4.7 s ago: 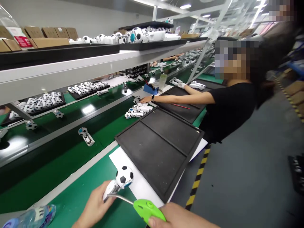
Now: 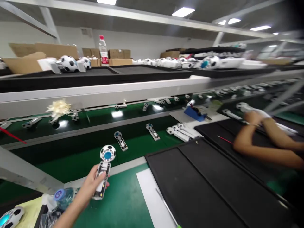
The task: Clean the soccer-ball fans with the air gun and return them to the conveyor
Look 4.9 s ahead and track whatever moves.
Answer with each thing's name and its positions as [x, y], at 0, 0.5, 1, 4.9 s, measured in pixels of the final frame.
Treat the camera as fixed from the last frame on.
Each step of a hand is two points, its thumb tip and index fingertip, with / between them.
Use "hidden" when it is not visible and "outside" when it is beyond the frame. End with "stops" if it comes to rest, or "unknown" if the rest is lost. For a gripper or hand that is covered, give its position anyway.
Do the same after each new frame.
soccer-ball fan with blue centre: [104, 170] [139, 220] [139, 218] hidden
left hand: [106, 170]/[105, 167] outside/[132, 215] outside/[133, 216] unknown

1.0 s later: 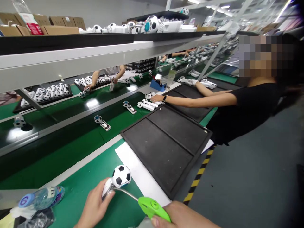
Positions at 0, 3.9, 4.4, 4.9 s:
green air gun: [153, 209] hidden hidden outside

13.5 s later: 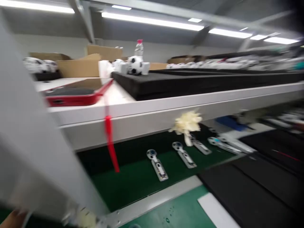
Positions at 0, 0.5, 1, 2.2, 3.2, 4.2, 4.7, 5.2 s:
soccer-ball fan with blue centre: hidden hidden hidden [186, 199] [164, 168] stops

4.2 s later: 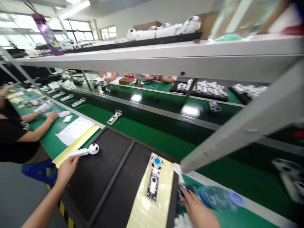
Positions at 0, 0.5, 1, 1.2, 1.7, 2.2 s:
white soccer-ball fan missing a patch: [84, 152] [87, 149] [91, 179] outside hidden hidden
small black pentagon patch: hidden hidden [185, 202] outside hidden hidden
left hand: [76, 158]/[77, 158] [83, 155]/[87, 147] [97, 169]/[90, 160] [123, 212]/[108, 185] outside unknown

